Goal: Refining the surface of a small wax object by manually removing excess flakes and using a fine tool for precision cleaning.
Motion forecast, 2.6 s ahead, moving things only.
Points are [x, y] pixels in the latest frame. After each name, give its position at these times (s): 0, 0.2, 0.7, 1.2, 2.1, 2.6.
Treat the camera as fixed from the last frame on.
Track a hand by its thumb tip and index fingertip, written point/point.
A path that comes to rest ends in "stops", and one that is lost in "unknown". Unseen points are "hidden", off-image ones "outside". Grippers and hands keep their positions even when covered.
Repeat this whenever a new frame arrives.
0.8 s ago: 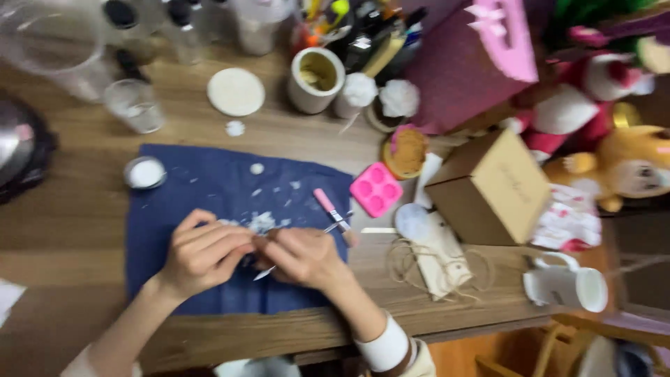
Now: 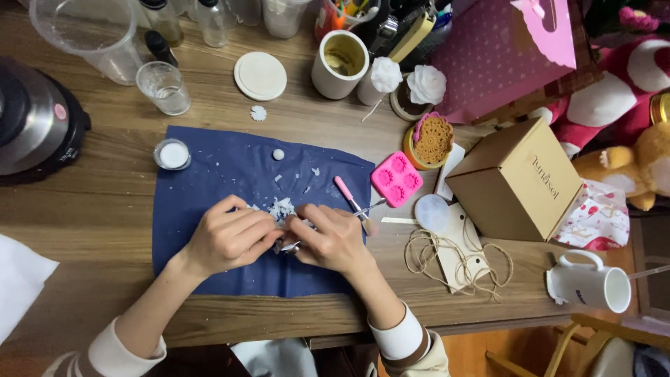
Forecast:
small wax piece: [283, 226] [285, 224] [282, 229] [282, 227] [279, 218] [284, 212]
left hand: [280, 226]/[272, 234] [281, 225]/[271, 237] [277, 228]/[268, 240] [278, 228]/[283, 224] [273, 219]/[275, 222] [280, 214]/[278, 216]
right hand: [289, 237]/[291, 223] [289, 232]/[295, 223] [297, 233]/[291, 229] [294, 232]/[286, 229] [276, 244]/[290, 230] [293, 213]/[294, 213]

